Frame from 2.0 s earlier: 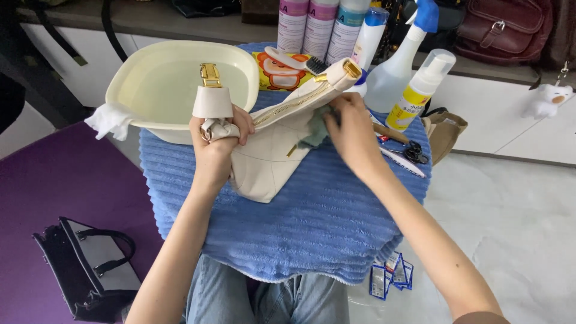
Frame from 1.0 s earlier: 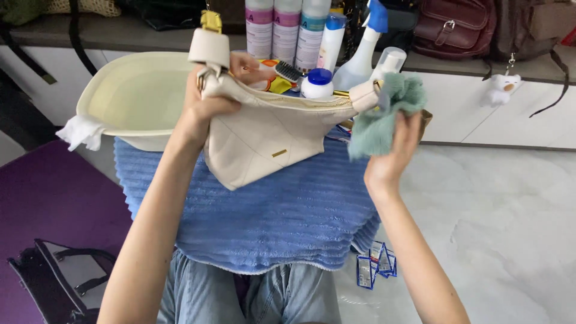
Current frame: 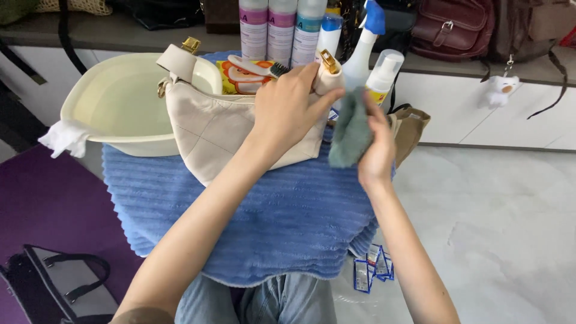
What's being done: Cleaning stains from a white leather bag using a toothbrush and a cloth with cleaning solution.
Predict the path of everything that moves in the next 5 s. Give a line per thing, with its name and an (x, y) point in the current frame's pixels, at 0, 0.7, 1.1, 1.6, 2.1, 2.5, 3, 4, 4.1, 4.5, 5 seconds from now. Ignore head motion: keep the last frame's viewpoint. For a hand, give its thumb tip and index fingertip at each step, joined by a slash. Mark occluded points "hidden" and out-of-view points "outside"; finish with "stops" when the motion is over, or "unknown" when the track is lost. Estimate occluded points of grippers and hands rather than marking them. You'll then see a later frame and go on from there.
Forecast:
green and gray cleaning cloth: (351, 130) (327, 117) (338, 93) (346, 91) (332, 98) (359, 97) (336, 117) (323, 98) (324, 99) (340, 96) (331, 96)
left hand: (341, 92)/(314, 85) (329, 98)/(319, 84) (330, 100)/(321, 75) (312, 89)/(317, 87) (316, 91)/(321, 87) (318, 96)/(326, 89) (319, 99)/(329, 92) (310, 89)/(315, 79) (313, 92)/(318, 82) (321, 93)/(320, 87) (315, 92)/(321, 82)
right hand: (373, 120)/(366, 94) (344, 105)/(329, 93) (353, 109)/(352, 70) (351, 55)/(334, 61) (355, 88)/(333, 71) (371, 67)/(354, 67) (352, 83)/(340, 79) (335, 87)/(332, 56) (339, 87)/(333, 59) (353, 87)/(335, 79) (343, 90)/(344, 65)

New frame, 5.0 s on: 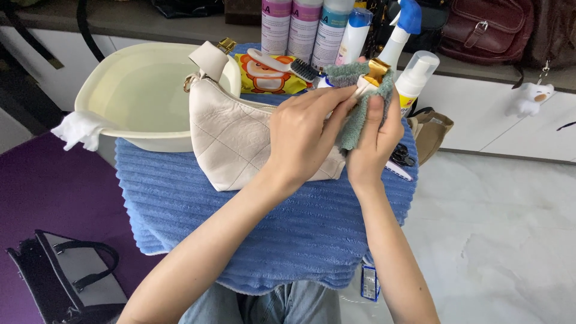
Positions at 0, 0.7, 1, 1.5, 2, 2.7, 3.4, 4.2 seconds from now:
green and gray cleaning cloth: (362, 105) (364, 104) (364, 105) (362, 109) (361, 109) (389, 118) (378, 111) (375, 115)
left hand: (345, 101)/(354, 90) (352, 98)/(355, 88) (347, 100)/(354, 89) (348, 100)/(358, 86) (347, 100)/(356, 86) (350, 105)/(361, 97) (351, 108)/(360, 102) (345, 122)/(354, 111)
right hand: (377, 100)/(380, 72) (389, 104)/(392, 77) (373, 101)/(386, 79) (383, 105)/(387, 73) (377, 105)/(389, 74) (392, 101)/(382, 79) (382, 101)/(403, 88) (367, 103)/(395, 79)

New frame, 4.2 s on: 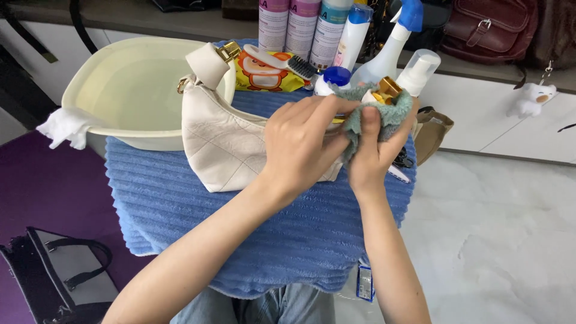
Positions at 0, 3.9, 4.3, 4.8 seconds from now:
green and gray cleaning cloth: (373, 115) (373, 108) (372, 104) (363, 147)
left hand: (342, 122)/(352, 111) (353, 121)/(355, 80) (361, 117)/(354, 76) (364, 109)/(357, 89)
right hand: (365, 103)/(396, 78) (562, 203)/outside (376, 110)/(373, 77) (383, 125)/(374, 114)

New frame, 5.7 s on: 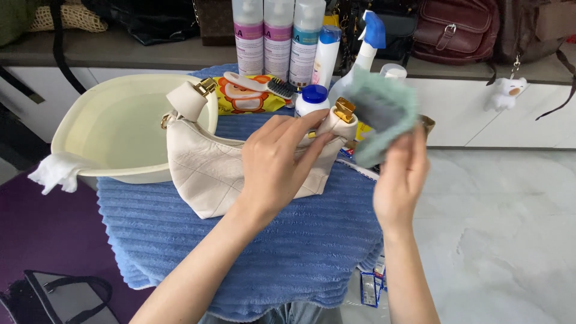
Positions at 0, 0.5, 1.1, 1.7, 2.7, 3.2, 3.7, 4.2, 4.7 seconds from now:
green and gray cleaning cloth: (383, 115) (350, 154) (353, 146) (340, 130) (348, 136) (339, 135) (351, 144) (350, 158) (341, 144)
left hand: (329, 130)/(324, 113) (325, 134)/(324, 116) (326, 138)/(327, 121) (321, 134)/(322, 119) (319, 135)/(323, 123) (319, 137)/(325, 129) (318, 133)/(319, 129) (338, 152)/(336, 131) (332, 145)/(333, 128)
right hand: (403, 138)/(398, 114) (365, 138)/(348, 136) (368, 149)/(346, 133) (363, 138)/(349, 106) (377, 123)/(342, 116) (369, 124)/(343, 98) (383, 131)/(365, 103) (366, 133)/(357, 102) (359, 133)/(371, 99)

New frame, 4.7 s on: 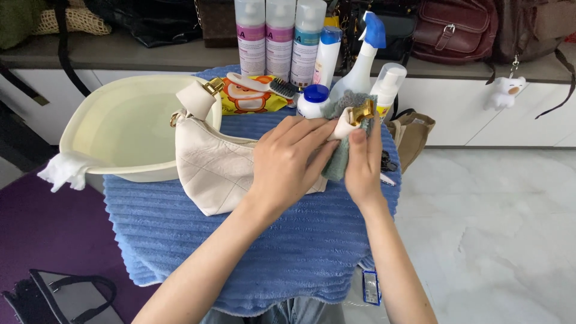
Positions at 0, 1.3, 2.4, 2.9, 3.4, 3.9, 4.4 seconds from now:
green and gray cleaning cloth: (344, 140) (340, 140) (326, 171) (356, 151) (324, 181) (333, 150) (322, 191)
left hand: (335, 139)/(336, 123) (327, 135)/(330, 120) (328, 134)/(328, 121) (327, 130)/(329, 119) (325, 131)/(327, 123) (321, 129)/(325, 123) (350, 161)/(319, 109)
right hand: (361, 128)/(372, 96) (352, 132)/(358, 100) (341, 152)/(335, 123) (380, 147)/(367, 134) (318, 167)/(322, 149) (326, 145)/(325, 113) (323, 174)/(326, 163)

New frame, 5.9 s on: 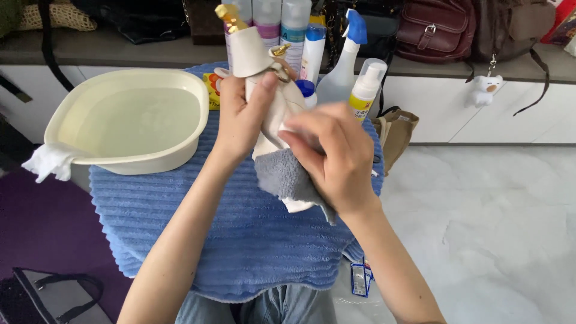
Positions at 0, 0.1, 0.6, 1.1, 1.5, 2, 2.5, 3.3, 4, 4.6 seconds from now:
white quilted leather handbag: (281, 126) (283, 125) (294, 140) (290, 148) (290, 142) (297, 150) (294, 141) (275, 127) (289, 149) (276, 127)
green and gray cleaning cloth: (290, 180) (287, 184) (299, 204) (293, 139) (311, 192) (285, 120) (303, 188) (293, 132) (358, 153) (310, 180)
left hand: (272, 73)/(291, 76) (280, 79)/(281, 98) (295, 85)/(302, 99) (296, 92)/(298, 99) (287, 84)/(294, 100) (300, 99)/(297, 95) (297, 88)/(306, 95) (287, 81)/(295, 82) (331, 115)/(305, 121) (270, 70)/(280, 71)
right hand: (285, 128)/(294, 121) (289, 147)/(289, 143) (324, 187)/(323, 189) (317, 145)/(316, 133) (323, 193)/(324, 192) (284, 148)/(305, 118) (311, 205)/(311, 195) (291, 149)/(290, 153) (378, 159)/(377, 164) (310, 208)/(310, 182)

